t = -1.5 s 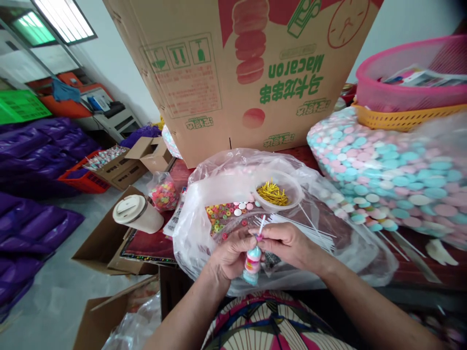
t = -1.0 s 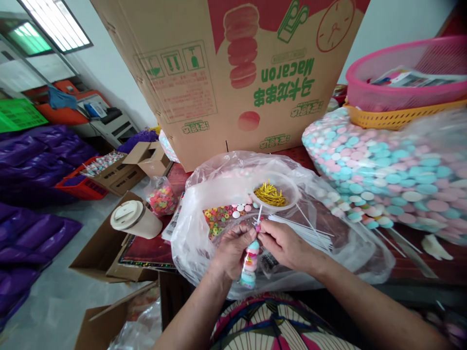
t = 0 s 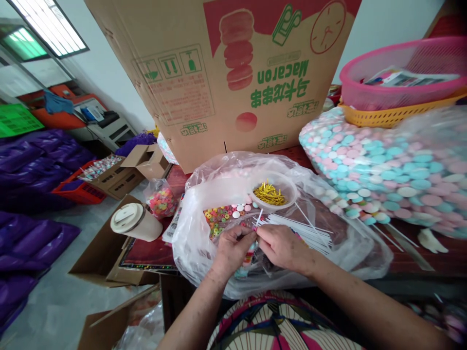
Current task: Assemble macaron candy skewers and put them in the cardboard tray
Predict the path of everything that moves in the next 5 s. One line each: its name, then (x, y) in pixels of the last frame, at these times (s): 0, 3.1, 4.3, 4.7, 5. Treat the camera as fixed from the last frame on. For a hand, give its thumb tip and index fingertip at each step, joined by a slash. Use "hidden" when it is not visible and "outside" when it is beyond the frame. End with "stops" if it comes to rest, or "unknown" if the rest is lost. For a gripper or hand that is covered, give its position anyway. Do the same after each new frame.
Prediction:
wrapped macaron candy skewer: (250, 253) outside hidden hidden hidden
left hand: (257, 232)/(256, 239) (258, 228)/(252, 225) (287, 243)/(273, 233) (270, 232)/(270, 234) (270, 231)/(272, 236)
right hand: (261, 237)/(262, 245) outside (460, 302)/outside (289, 232)/(287, 228) (286, 236)/(284, 230)

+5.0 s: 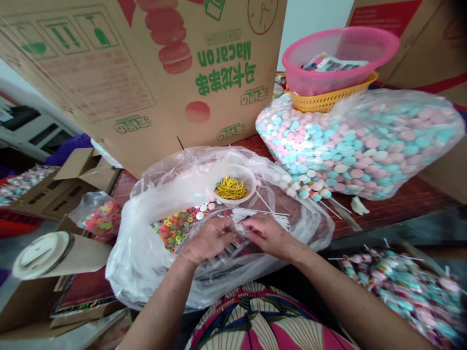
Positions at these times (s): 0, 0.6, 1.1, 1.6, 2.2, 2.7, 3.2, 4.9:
pastel macaron candy skewer: hidden hidden hidden hidden (321, 187) (260, 198) (272, 212) (258, 225)
clear printed candy wrapper: (235, 236) (245, 232) (250, 229) (252, 225) (250, 228) (240, 234) (232, 230) (258, 225)
left hand: (230, 233)/(232, 238) (245, 237)/(241, 235) (252, 239)/(247, 244) (246, 231)/(245, 241) (238, 228)/(243, 224) (231, 236)/(235, 236) (215, 238)/(220, 239) (268, 254)/(263, 216)
right hand: (247, 234)/(244, 228) (252, 227)/(258, 237) (260, 228)/(262, 235) (298, 198)/(295, 216) (292, 209)/(288, 211) (245, 216)/(254, 225) (298, 221)/(289, 223) unknown

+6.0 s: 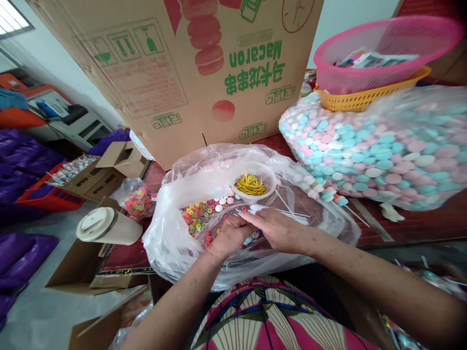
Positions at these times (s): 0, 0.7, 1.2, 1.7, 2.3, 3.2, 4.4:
pastel macaron candy skewer: (250, 237) (247, 231) (239, 245) (232, 244) (223, 243) (237, 241) (239, 247)
clear printed candy wrapper: (250, 237) (249, 231) (239, 245) (232, 244) (223, 243) (237, 241) (239, 247)
gold twist tie: hidden hidden hidden hidden hidden (235, 213) (243, 221)
left hand: (262, 227)/(260, 230) (259, 230)/(258, 244) unknown
right hand: (258, 236)/(238, 216) (251, 226)/(253, 232) (256, 233)/(245, 230) (245, 213)/(250, 216) (249, 183)/(257, 185) (242, 221)/(234, 213) (249, 225)/(251, 235)

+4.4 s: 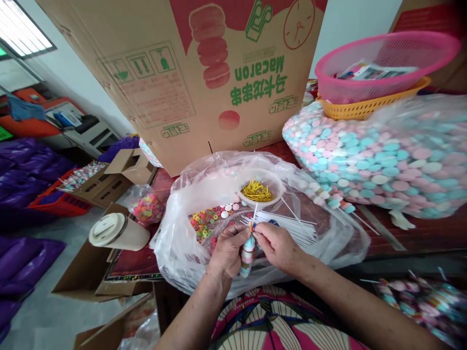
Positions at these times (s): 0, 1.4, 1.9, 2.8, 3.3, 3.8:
clear printed candy wrapper: (260, 234) (260, 234) (260, 234) (262, 233) (274, 228) (284, 226)
right hand: (257, 230)/(259, 241) (283, 223)/(287, 225) unknown

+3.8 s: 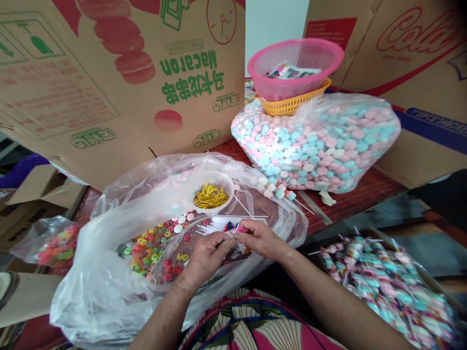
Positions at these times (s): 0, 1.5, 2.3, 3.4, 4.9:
pastel macaron candy skewer: hidden (251, 212) (251, 229) (233, 241) (220, 252)
clear printed candy wrapper: (232, 236) (210, 238) (217, 246) (222, 250) hidden
left hand: (232, 239)/(230, 250) (200, 251)/(208, 247) (203, 250)/(210, 243) (227, 264)/(228, 248) unknown
right hand: (232, 233)/(242, 240) (270, 219)/(265, 222) (279, 216)/(265, 217) (261, 224)/(259, 232) (246, 235)/(235, 234)

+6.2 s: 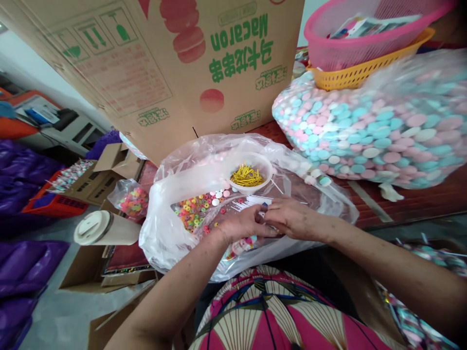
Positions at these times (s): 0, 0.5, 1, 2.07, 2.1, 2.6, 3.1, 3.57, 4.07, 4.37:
pastel macaron candy skewer: (245, 242) (253, 227) (255, 223) (241, 217) (244, 219) (238, 242) (243, 236) (214, 225) (215, 240) (217, 229)
clear printed candy wrapper: (244, 244) (248, 234) (253, 224) (246, 215) (251, 213) (238, 242) (243, 236) (214, 225) (215, 240) (217, 229)
right hand: (267, 221)/(273, 228) (288, 203)/(293, 211) (284, 209)/(283, 215) (259, 213)/(256, 204) (257, 214)/(255, 205) (249, 213)/(254, 222) (251, 238)/(253, 241) (238, 179)/(241, 182) (241, 171)/(243, 174) (245, 171)/(244, 173)

